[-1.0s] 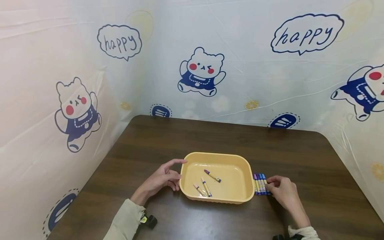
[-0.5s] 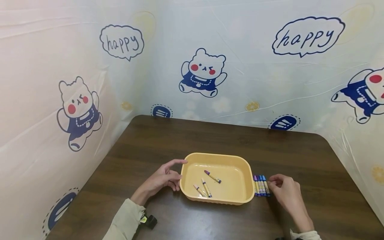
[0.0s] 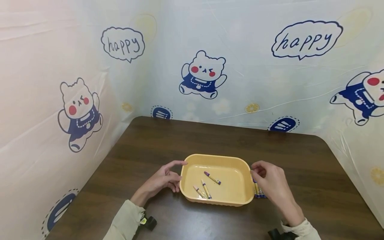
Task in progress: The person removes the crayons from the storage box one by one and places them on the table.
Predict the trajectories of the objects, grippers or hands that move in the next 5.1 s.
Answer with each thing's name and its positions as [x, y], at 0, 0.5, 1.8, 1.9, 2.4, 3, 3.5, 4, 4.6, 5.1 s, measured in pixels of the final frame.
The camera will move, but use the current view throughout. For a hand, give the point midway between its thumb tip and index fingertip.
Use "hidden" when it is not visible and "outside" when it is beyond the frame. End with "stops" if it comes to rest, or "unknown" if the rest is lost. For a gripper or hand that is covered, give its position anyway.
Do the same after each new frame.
purple crayon: [212, 178] [212, 178] [215, 172] [222, 170] [264, 171] [268, 187] stops
right hand: [246, 171] [215, 167] [209, 174] [215, 171] [258, 171] [264, 184] [259, 170] [212, 176] [203, 192] [206, 192]

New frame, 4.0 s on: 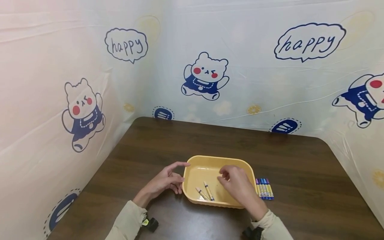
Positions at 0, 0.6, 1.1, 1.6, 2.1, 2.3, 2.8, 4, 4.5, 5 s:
peach crayon: [209, 191] [207, 189] [210, 189] [220, 178] [246, 174] [258, 172] [274, 183] hidden [274, 190] [274, 190]
right hand: [214, 177] [204, 193] [208, 193] [214, 182] [241, 177] [253, 176] [269, 185] [244, 178] [206, 196] [206, 197]

